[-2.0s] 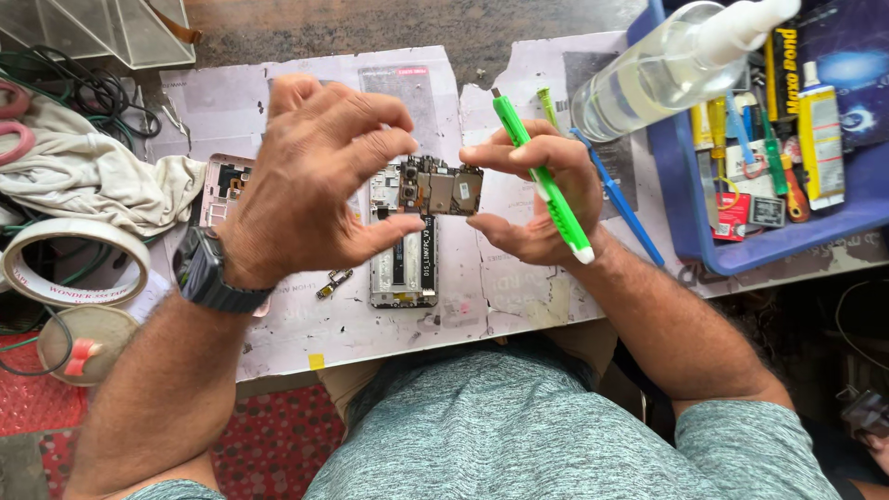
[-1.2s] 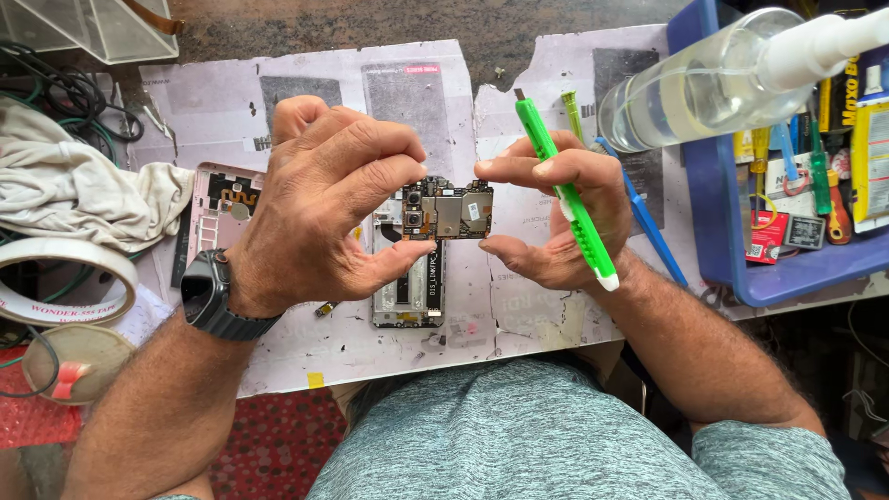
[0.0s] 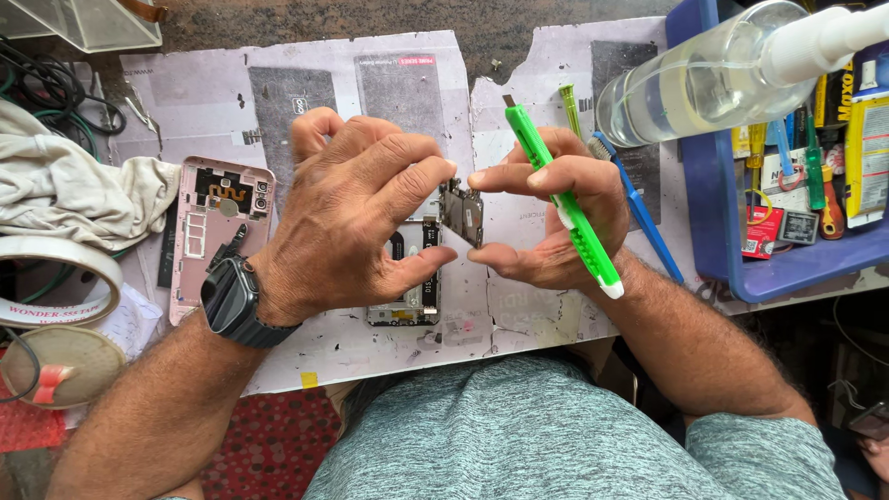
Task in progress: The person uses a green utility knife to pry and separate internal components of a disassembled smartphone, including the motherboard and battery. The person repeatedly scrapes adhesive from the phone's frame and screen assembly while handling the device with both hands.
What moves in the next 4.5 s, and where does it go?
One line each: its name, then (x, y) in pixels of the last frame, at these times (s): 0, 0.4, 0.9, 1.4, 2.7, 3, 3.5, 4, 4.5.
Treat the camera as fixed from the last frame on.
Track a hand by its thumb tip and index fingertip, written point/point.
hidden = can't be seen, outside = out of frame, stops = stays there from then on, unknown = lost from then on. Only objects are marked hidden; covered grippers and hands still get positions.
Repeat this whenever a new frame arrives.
phone motherboard: (461, 214) (456, 224) (278, 115) (248, 110) (290, 137) (291, 138) (298, 144) (316, 149) (424, 223)
green utility knife: (563, 199) (558, 205) (552, 165) (536, 175) (530, 179) (529, 181) (527, 180) (529, 183) (549, 165)
left hand: (449, 255)/(451, 169) (452, 244)/(456, 185) (207, 154)/(317, 109) (153, 154)/(291, 109) (251, 199)/(320, 93) (251, 195)/(320, 93) (261, 203)/(322, 113) (274, 210)/(327, 124) (408, 265)/(421, 201)
right hand: (475, 260)/(537, 182) (470, 270)/(528, 186) (492, 193)/(527, 135) (480, 199)/(509, 153) (478, 191)/(497, 160) (477, 194)/(497, 163) (473, 188)/(498, 161) (476, 193)/(499, 161) (508, 158)/(523, 146)

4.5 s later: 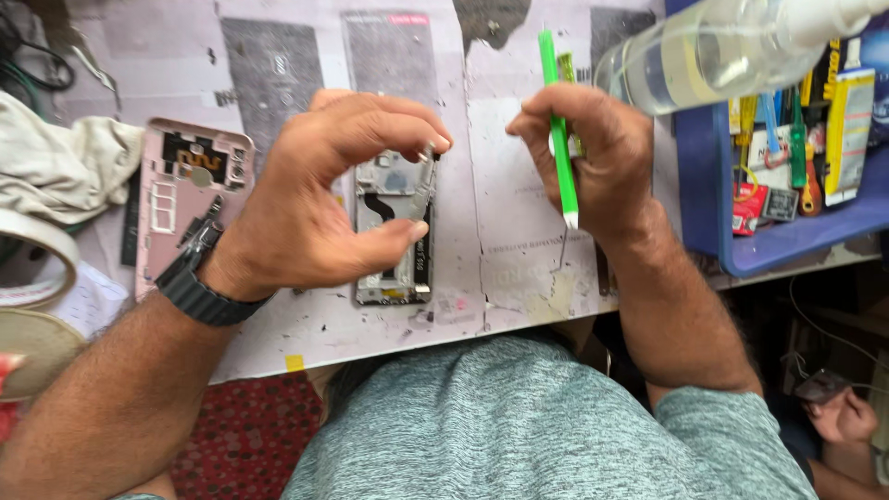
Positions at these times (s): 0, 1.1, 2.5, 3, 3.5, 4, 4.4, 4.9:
phone motherboard: (425, 187) (480, 213) stops
green utility knife: (558, 128) (537, 175) (503, 111) (514, 105) (488, 97) (484, 99) (490, 98) (496, 105)
phone frame with cracked screen: (394, 226) (394, 226) (398, 210) stops
left hand: (415, 228)/(433, 158) (376, 255)/(376, 184) (359, 202)/(311, 106) (398, 157)/(414, 143) (381, 154)/(403, 140) (376, 149)/(404, 137) (373, 153)/(402, 143) (381, 145)/(389, 106)
right hand: (514, 120)/(533, 106) (547, 190)/(518, 176) (451, 154)/(479, 107) (456, 154)/(490, 96) (442, 140)/(464, 92) (442, 142)/(460, 94) (437, 142)/(459, 101) (451, 146)/(470, 99)

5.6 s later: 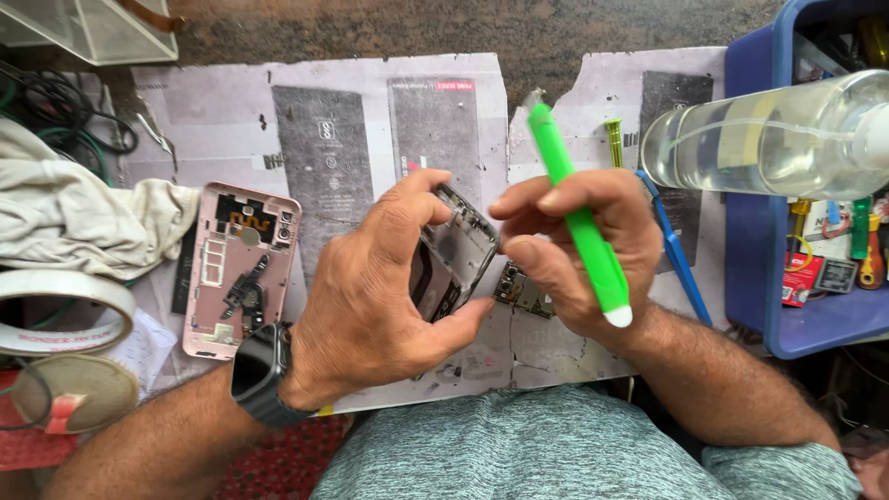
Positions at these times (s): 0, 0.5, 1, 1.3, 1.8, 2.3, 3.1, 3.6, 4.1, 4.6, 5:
green utility knife: (578, 211) (553, 283) (546, 282) (533, 304) (519, 316) (519, 316) (516, 315) (516, 318) (516, 319) (570, 234) (569, 231)
phone frame with cracked screen: (449, 258) (376, 280) (358, 274) (358, 275) (361, 277) (362, 278) (362, 281) (361, 283) (364, 283) (439, 262) (435, 271)
left hand: (480, 308)/(437, 199) (361, 265)/(425, 193) (327, 234)/(414, 189) (328, 239)/(415, 196) (334, 238)/(419, 197) (338, 237)/(422, 201) (333, 240)/(420, 200) (337, 242)/(427, 200) (342, 248)/(424, 201) (478, 297)/(432, 218) (453, 283)/(411, 186)
right hand: (518, 246)/(553, 201) (492, 287)/(527, 285) (486, 292)/(523, 285) (478, 320)/(498, 298) (466, 346)/(470, 311) (468, 345)/(469, 305) (467, 343)/(464, 302) (465, 348)/(462, 307) (468, 344)/(466, 307) (508, 300)/(531, 217) (505, 259)/(528, 216)

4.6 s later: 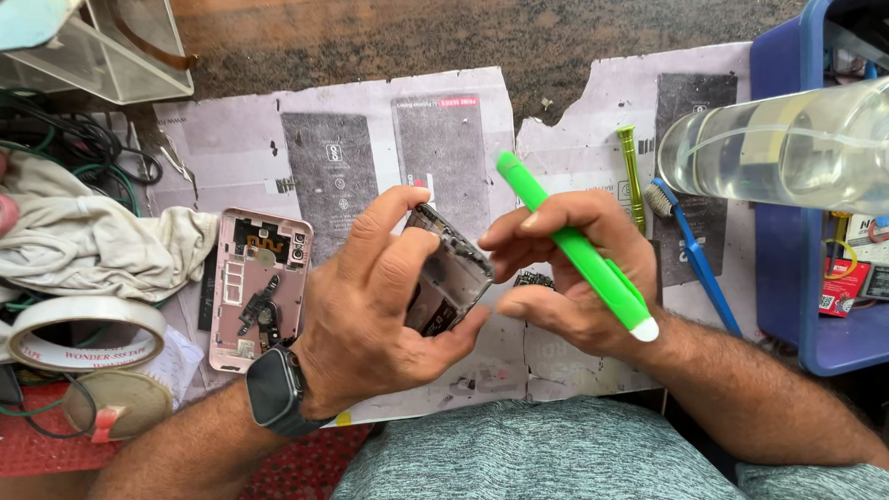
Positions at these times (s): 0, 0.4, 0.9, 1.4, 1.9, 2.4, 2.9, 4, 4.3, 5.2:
green utility knife: (575, 244) (577, 239) (558, 246) (546, 257) (551, 264) (553, 248) (550, 246) stops
phone frame with cracked screen: (443, 275) (441, 283) (446, 304) (456, 305) (454, 307) (450, 312) (446, 314) (436, 327) (433, 333) (429, 337)
left hand: (485, 308)/(433, 232) (457, 296)/(413, 202) (450, 283)/(449, 246) (461, 296)/(458, 256) (461, 305)/(455, 258) (456, 295)/(456, 254) (452, 294)/(453, 255) (449, 292)/(456, 251) stops
right hand: (514, 311)/(535, 228) (514, 269)/(534, 225) (478, 299)/(523, 234) (491, 295)/(511, 245) (503, 281)/(515, 252) (510, 268)/(515, 242) (510, 277)/(513, 242) (510, 275)/(512, 239) stops

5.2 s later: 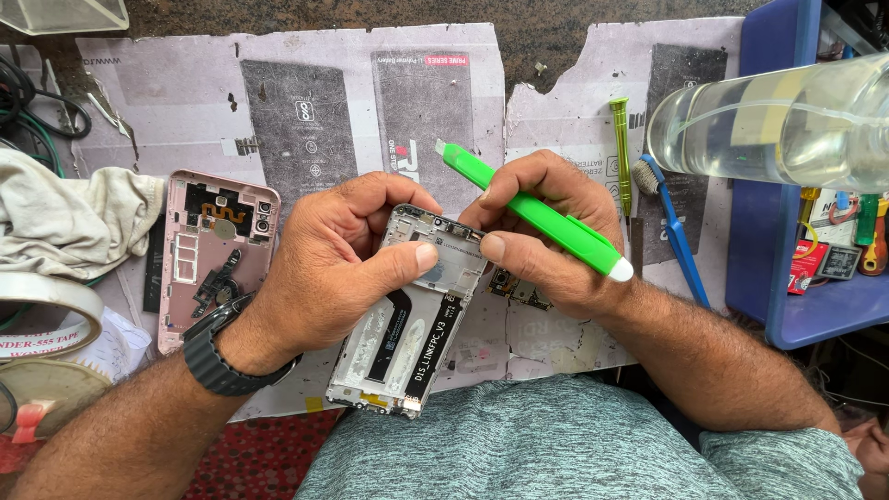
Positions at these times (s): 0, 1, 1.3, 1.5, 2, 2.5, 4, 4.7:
green utility knife: (535, 210) (543, 210) (546, 214) (545, 204) (603, 266) (610, 269) (621, 218) (547, 305)
phone frame with cracked screen: (408, 311) (429, 280) (431, 280) (429, 279) (417, 269) (419, 267) (428, 246) (369, 278)
left hand: (428, 257)/(438, 214) (435, 261)/(436, 217) (436, 264)/(440, 218) (437, 258)/(438, 213) (425, 238)/(427, 200) (424, 235)/(426, 197) (420, 310)/(433, 189) (324, 231)/(428, 172)
right hand: (492, 244)/(494, 204) (502, 249)/(506, 206) (504, 253)/(508, 209) (510, 246)/(511, 197) (555, 261)/(553, 236) (558, 256)/(550, 242) (591, 258)/(613, 165) (504, 292)/(521, 271)

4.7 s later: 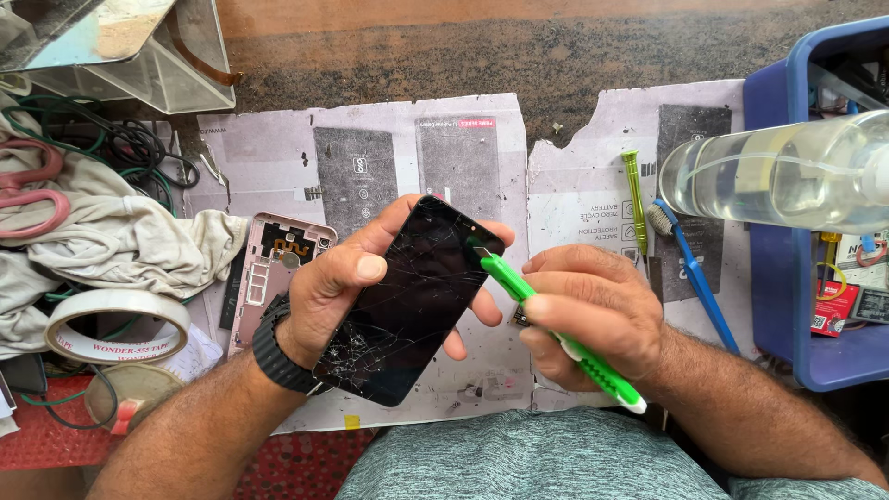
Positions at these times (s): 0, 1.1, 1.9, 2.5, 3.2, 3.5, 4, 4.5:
green utility knife: (561, 331) (588, 324) (585, 330) (585, 265) (582, 237) stops
phone frame with cracked screen: (408, 300) (406, 304) (405, 301) (455, 267) (463, 284) stops
left hand: (376, 261)/(460, 216) (366, 277)/(453, 221) (366, 279)/(449, 218) (469, 310)/(462, 224) (453, 264)/(450, 213) (451, 266)/(451, 225) stops
right hand: (525, 319)/(536, 298) (552, 322)/(569, 286) (544, 328)/(562, 292) (534, 326)/(558, 242) (527, 255)/(544, 219) stops

